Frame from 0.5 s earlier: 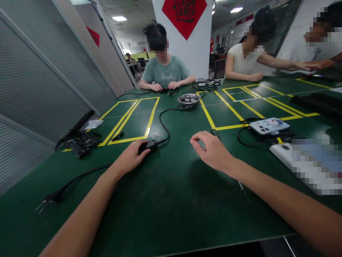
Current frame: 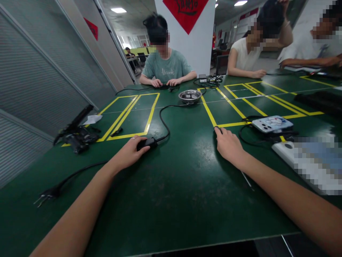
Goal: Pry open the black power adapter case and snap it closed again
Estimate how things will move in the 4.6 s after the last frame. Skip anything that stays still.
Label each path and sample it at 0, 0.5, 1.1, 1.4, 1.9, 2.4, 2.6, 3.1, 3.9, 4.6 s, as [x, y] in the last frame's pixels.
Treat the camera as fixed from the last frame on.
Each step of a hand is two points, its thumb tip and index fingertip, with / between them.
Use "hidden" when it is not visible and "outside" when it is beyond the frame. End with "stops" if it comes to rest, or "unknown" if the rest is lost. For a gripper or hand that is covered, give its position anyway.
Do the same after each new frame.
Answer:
black adapter top cover: [147, 142] [148, 141] [196, 141] [209, 131] [225, 127] [208, 135] [210, 136] [215, 139] stops
black adapter bottom shell: [149, 146] [150, 146] [147, 147] [146, 148] [145, 148] [149, 145] [149, 145] [150, 145] [186, 168] [186, 170]
adapter circuit board with power cord: [148, 144] [149, 143] [153, 145] [146, 145] [144, 144] [144, 139] [140, 137] [138, 136] [162, 143] [186, 163]
left hand: [150, 147]/[148, 140] [154, 146]/[153, 137] [166, 151]/[165, 137] [147, 148]/[143, 138] [150, 146]/[145, 140] [150, 141]/[145, 137] [147, 138]/[141, 134] [144, 137]/[140, 132] [164, 147]/[163, 141] [183, 174]/[187, 153]
right hand: [220, 139]/[216, 128] [212, 138]/[212, 128] [201, 143]/[197, 135] [216, 124]/[210, 128] [230, 120]/[218, 121] [208, 139]/[205, 130] [201, 143]/[197, 132] [153, 147]/[154, 145] [195, 172]/[188, 167] [202, 161]/[197, 158]

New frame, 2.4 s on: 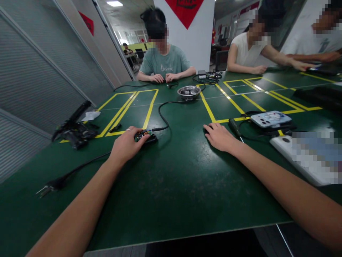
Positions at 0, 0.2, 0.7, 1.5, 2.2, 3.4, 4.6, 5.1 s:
black adapter top cover: [207, 130] [209, 131] [213, 133] stops
black adapter bottom shell: [149, 141] [149, 141] [148, 141] [184, 163] stops
adapter circuit board with power cord: [143, 134] [138, 131] [137, 130] [160, 137] [184, 157] stops
left hand: [149, 136]/[143, 132] [145, 133]/[139, 129] [142, 132]/[138, 127] [163, 142]/[162, 136] [181, 168]/[186, 148] [172, 158]/[171, 159] [173, 161]/[174, 159] [173, 161]/[173, 159]
right hand: [206, 134]/[204, 126] [199, 137]/[196, 127] [152, 143]/[152, 141] [193, 166]/[187, 161] [200, 156]/[196, 153] [200, 156]/[198, 156] [220, 140]/[221, 129] [220, 139]/[220, 128]

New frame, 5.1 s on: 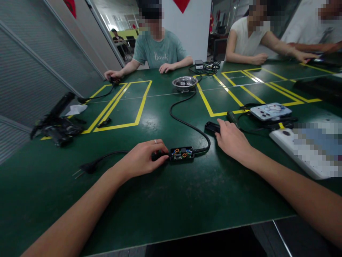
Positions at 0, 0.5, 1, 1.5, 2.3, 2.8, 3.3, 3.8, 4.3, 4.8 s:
black adapter top cover: [213, 128] [218, 114] [205, 131] [197, 140] [192, 140] [179, 152] [182, 151] [183, 150] stops
left hand: [167, 157]/[168, 155] [168, 158]/[169, 155] [168, 157]/[169, 155] [168, 157]/[170, 155] [167, 157]/[170, 155] [166, 157]/[169, 155] [176, 158]/[182, 145] [178, 160]/[184, 147] [184, 151]/[185, 126] [193, 161]/[192, 139]
right hand: [218, 133]/[218, 121] [220, 120]/[223, 105] [207, 136]/[205, 118] [199, 149]/[194, 130] [197, 152]/[190, 126] [192, 158]/[183, 150] [192, 161]/[183, 145] [193, 156]/[189, 142] [227, 119]/[234, 119] [229, 123]/[237, 123]

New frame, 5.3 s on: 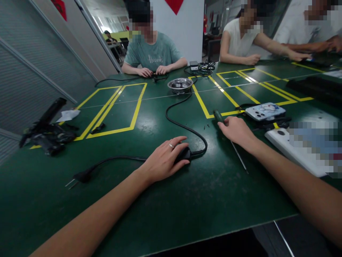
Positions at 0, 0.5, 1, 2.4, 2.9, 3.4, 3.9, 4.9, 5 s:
green-handled screwdriver: [226, 131] [238, 112] [245, 110] [233, 117] [232, 117] [233, 118] [231, 117] [231, 121] [230, 121]
right hand: [219, 123]/[223, 127] [234, 101]/[234, 102] [244, 103]/[245, 98] [236, 107]/[231, 108] [234, 109]/[231, 108] [235, 110]/[232, 108] [232, 108]/[230, 108] [236, 106]/[227, 114] [241, 107]/[228, 109]

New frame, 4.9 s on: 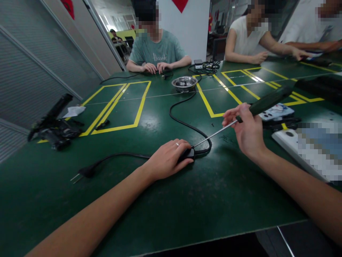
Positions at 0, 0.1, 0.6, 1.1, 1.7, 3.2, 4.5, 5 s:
black adapter top cover: [186, 152] [187, 152] [186, 152] [186, 152] [186, 153] [188, 147] [189, 147] [191, 145]
black adapter bottom shell: [187, 157] [188, 157] [187, 157] [187, 157] [187, 158] [188, 154] [189, 154] [191, 151]
green-handled screwdriver: [239, 120] [238, 119] [238, 118] [237, 117] [238, 118] [244, 111] [219, 127] [211, 139]
left hand: [192, 162]/[192, 150] [192, 162]/[192, 150] [192, 162]/[192, 150] [192, 162]/[192, 151] [192, 164]/[192, 151] [183, 160]/[181, 144] [172, 153]/[180, 145] [173, 151]/[179, 144]
right hand: [245, 104]/[235, 112] [250, 105]/[236, 107] [240, 105]/[234, 112] [240, 104]/[236, 110] [244, 103]/[239, 108] [260, 97]/[250, 102] [233, 115]/[223, 120] [225, 132]/[217, 131]

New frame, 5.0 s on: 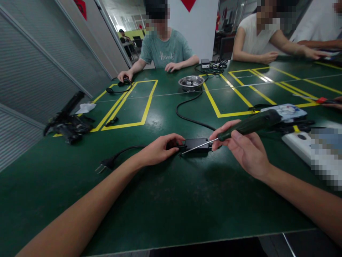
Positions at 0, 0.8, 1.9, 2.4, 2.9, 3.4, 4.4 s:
green-handled screwdriver: [220, 138] [235, 123] [239, 122] [238, 122] [234, 125] [234, 126] [234, 122]
left hand: [179, 149]/[185, 143] [180, 143]/[187, 140] [185, 155]/[186, 146] [187, 159]/[189, 148] [189, 154]/[192, 142] stops
right hand: [234, 131]/[226, 130] [253, 112]/[244, 117] [256, 110]/[247, 114] [256, 110]/[245, 115] [251, 113]/[241, 117] [247, 111]/[242, 109] [256, 110]/[247, 103]

